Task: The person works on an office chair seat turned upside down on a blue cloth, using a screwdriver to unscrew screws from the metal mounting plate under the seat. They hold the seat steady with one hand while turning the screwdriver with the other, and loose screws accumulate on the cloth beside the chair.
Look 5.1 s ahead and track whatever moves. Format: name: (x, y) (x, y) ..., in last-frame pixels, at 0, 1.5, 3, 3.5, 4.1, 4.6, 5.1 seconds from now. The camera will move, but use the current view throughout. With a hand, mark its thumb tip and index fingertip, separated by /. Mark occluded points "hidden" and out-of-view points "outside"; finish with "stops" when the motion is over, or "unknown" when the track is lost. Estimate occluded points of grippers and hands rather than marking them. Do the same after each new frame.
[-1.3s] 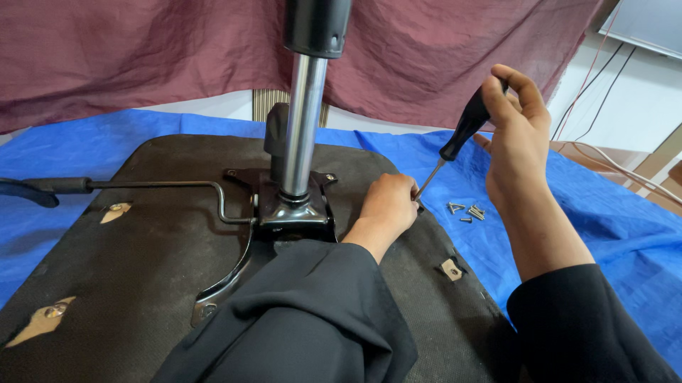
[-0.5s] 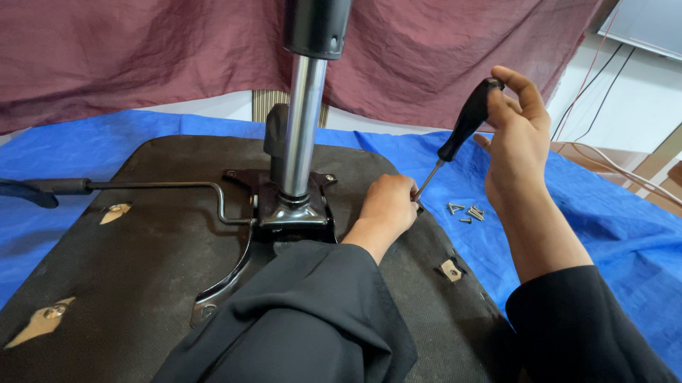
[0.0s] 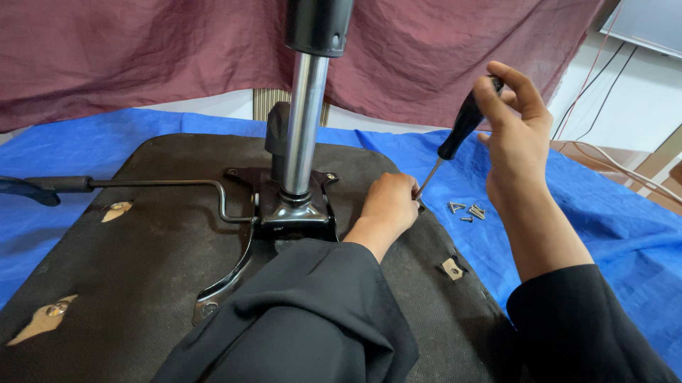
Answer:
right hand: (480, 89)/(491, 73) (497, 93)/(506, 75) (490, 91)/(498, 73) (492, 96)/(499, 75) (490, 88)/(499, 74) (502, 88)/(512, 77) (513, 93)/(512, 80)

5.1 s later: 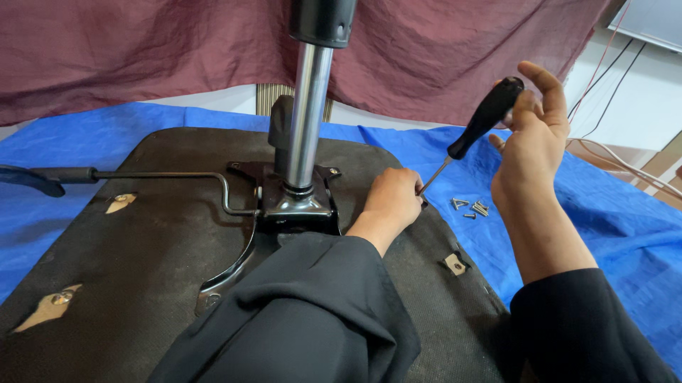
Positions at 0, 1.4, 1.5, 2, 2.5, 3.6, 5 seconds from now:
right hand: (520, 87)/(519, 75) (497, 80)/(507, 71) (494, 79)/(505, 68) (499, 86)/(511, 68) (503, 95)/(515, 77) (502, 91)/(516, 81) (498, 88)/(514, 73)

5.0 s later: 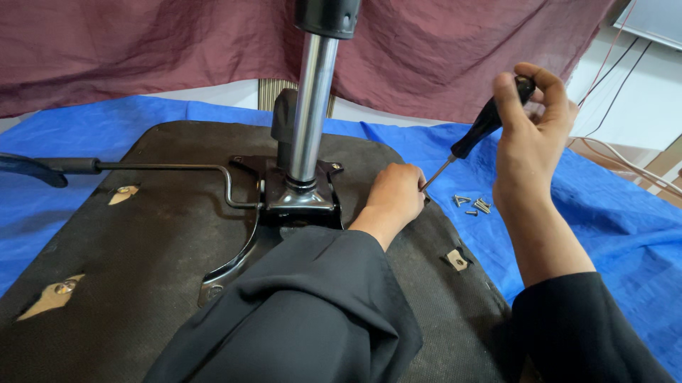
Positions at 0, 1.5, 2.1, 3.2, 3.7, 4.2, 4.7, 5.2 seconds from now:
right hand: (503, 84)/(519, 69) (514, 97)/(523, 73) (493, 82)/(511, 62) (492, 83)/(510, 67) (500, 84)/(516, 65) (517, 87)/(517, 68) (508, 89)/(515, 72) (488, 82)/(510, 61)

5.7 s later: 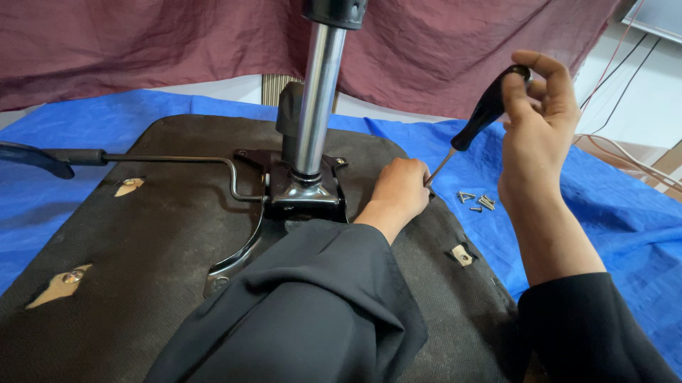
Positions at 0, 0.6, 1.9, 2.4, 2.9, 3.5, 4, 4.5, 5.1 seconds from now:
right hand: (511, 75)/(519, 58) (505, 81)/(517, 61) (509, 88)/(527, 71) (509, 87)/(532, 70) (503, 82)/(528, 60) (516, 90)/(526, 66) (505, 85)/(527, 65) (499, 86)/(522, 63) (513, 85)/(524, 64)

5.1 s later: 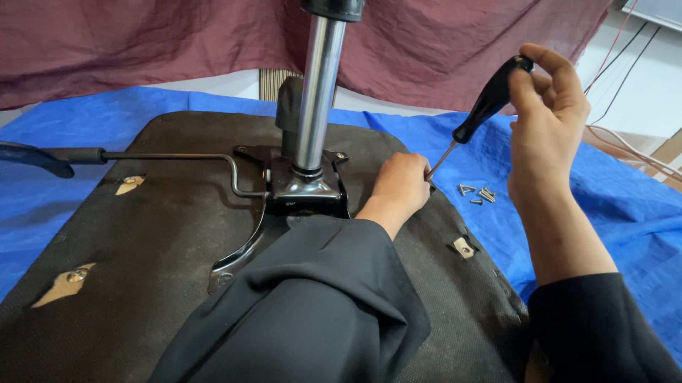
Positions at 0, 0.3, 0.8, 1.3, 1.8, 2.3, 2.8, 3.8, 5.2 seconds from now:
right hand: (514, 76)/(525, 54) (516, 76)/(522, 54) (506, 79)/(523, 60) (503, 68)/(518, 55) (514, 73)/(523, 52) (520, 77)/(525, 55) (509, 70)/(519, 53) (518, 79)/(533, 51) (531, 92)/(546, 66)

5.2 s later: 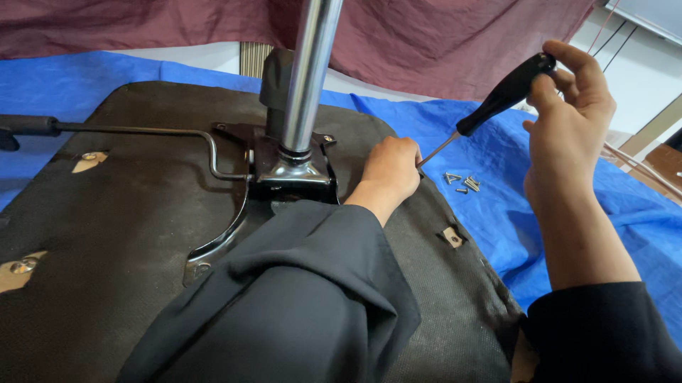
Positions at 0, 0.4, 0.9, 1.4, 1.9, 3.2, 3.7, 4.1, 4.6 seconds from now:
right hand: (532, 78)/(549, 51) (530, 69)/(544, 45) (525, 73)/(551, 53) (527, 81)/(554, 53) (530, 83)/(550, 49) (524, 82)/(542, 49) (506, 80)/(532, 47) (518, 70)/(534, 50) (515, 68)/(532, 46)

